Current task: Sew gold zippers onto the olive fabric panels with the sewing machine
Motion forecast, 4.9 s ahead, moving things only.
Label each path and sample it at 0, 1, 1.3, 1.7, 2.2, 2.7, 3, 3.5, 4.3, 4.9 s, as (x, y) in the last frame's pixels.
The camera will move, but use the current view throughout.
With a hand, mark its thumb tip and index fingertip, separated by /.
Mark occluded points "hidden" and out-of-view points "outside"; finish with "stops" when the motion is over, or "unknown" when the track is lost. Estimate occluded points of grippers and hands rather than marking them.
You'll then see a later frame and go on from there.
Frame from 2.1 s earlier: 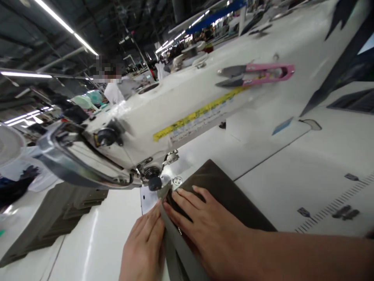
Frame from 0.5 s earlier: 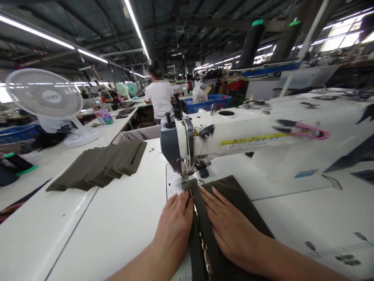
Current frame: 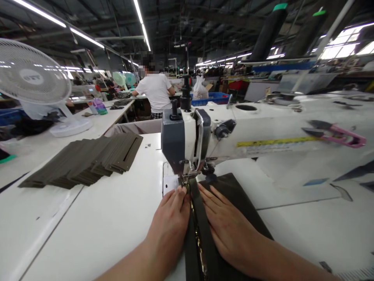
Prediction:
olive fabric panel with gold zipper: (210, 234) (212, 236) (210, 234) (209, 232) (212, 232) (221, 223) (212, 233) (209, 231) (211, 228) (209, 211)
left hand: (185, 207)/(193, 197) (187, 205)/(193, 198) (185, 205)/(192, 197) (183, 206)/(191, 196) (185, 205)/(193, 196) (190, 209)/(205, 194) (185, 206)/(194, 195) (183, 206)/(192, 196) (186, 203)/(191, 199) (184, 194)/(189, 194)
right hand: (207, 221)/(187, 198) (206, 219)/(189, 197) (206, 219)/(188, 196) (205, 220)/(188, 195) (197, 207)/(186, 187) (198, 202)/(188, 182) (198, 210)/(189, 188) (199, 216)/(188, 195) (198, 216)/(187, 195) (196, 203)/(186, 185)

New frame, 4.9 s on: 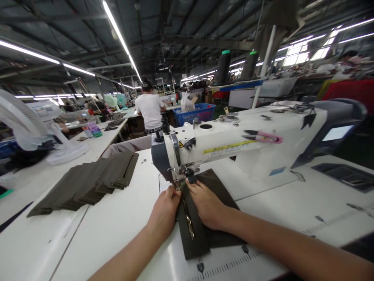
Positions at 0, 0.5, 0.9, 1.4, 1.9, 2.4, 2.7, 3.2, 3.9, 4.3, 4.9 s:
olive fabric panel with gold zipper: (200, 209) (204, 212) (204, 208) (205, 210) (201, 198) (199, 189) (197, 186) (196, 188) stops
left hand: (178, 198)/(183, 198) (180, 221)/(186, 213) (176, 221)/(185, 213) (183, 223)/(189, 217) (181, 209)/(186, 206) (178, 197)/(181, 197) (176, 201)/(183, 195) (184, 212)/(184, 207) (184, 212)/(188, 213) (183, 210)/(187, 214) (184, 214)/(188, 216)
right hand: (189, 204)/(179, 191) (198, 255)/(189, 249) (194, 250)/(185, 243) (197, 254)/(188, 249) (191, 233)/(186, 232) (187, 215)/(186, 221) (187, 211)/(185, 213) (188, 188)/(186, 194) (186, 188)/(187, 191) (188, 187)/(189, 186) (190, 178)/(191, 182)

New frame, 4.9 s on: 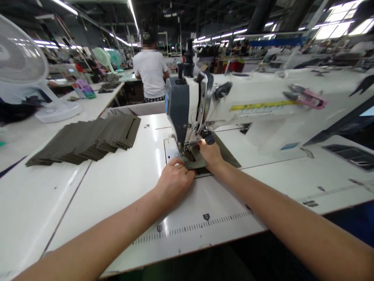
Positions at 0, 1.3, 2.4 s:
olive fabric panel with gold zipper: (202, 154) (206, 149) (199, 146)
left hand: (191, 174)/(194, 176) (187, 166)/(190, 169) (181, 160)/(186, 160)
right hand: (197, 144)/(196, 149) (200, 163)/(190, 163) (198, 153)/(194, 160)

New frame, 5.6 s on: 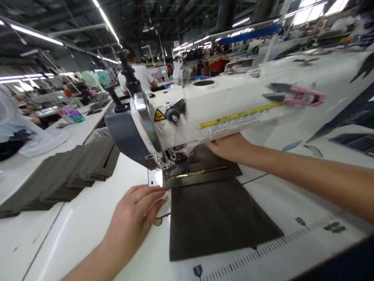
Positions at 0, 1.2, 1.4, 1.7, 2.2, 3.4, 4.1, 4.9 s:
olive fabric panel with gold zipper: (207, 187) (206, 186) (206, 184) (204, 184) (203, 182) (189, 215) (192, 247) (203, 191)
left hand: (167, 202)/(174, 195) (166, 190)/(170, 187) (168, 189)/(172, 187) (169, 188)/(171, 186) (166, 185)/(170, 186) (167, 209)/(173, 204) (184, 215)/(183, 198) (163, 190)/(159, 195)
right hand: (201, 150)/(203, 150) (176, 195)/(172, 179) (177, 195)/(173, 178) (178, 192)/(172, 177) (178, 190)/(171, 178) (220, 251)/(202, 230) (213, 219)/(223, 238) (174, 250)/(186, 218)

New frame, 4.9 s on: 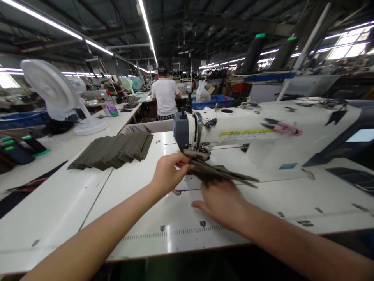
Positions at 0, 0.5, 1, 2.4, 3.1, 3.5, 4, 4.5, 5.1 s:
olive fabric panel with gold zipper: (215, 172) (215, 183) (212, 192) (208, 198) (211, 196) (209, 192) (209, 187) stops
left hand: (192, 164)/(189, 166) (188, 190)/(192, 194) (188, 182)/(192, 181) (184, 176)/(190, 172) (189, 177)/(193, 175) (186, 178)/(192, 173) (186, 187)/(194, 180) (187, 190)/(194, 184) (190, 186)/(196, 183)

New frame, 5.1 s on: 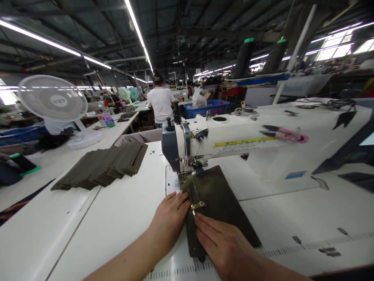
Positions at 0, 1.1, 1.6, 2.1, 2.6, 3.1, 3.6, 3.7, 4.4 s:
olive fabric panel with gold zipper: (210, 207) (205, 188) (201, 192) (203, 191) (203, 190) (202, 190) (204, 185) stops
left hand: (185, 209)/(192, 203) (184, 190)/(190, 188) (177, 203)/(187, 192) (180, 205)/(189, 193) (182, 201)/(190, 191) (184, 202)/(192, 190) (180, 203)/(189, 191) (179, 202)/(188, 193) (182, 204)/(187, 200)
right hand: (204, 240)/(192, 230) (192, 204)/(184, 200) (193, 183)/(191, 186) (190, 181)/(192, 184) (190, 179)/(193, 183) (192, 175)/(197, 177) (190, 203)/(188, 191) (191, 219)/(187, 197) (195, 205)/(187, 200)

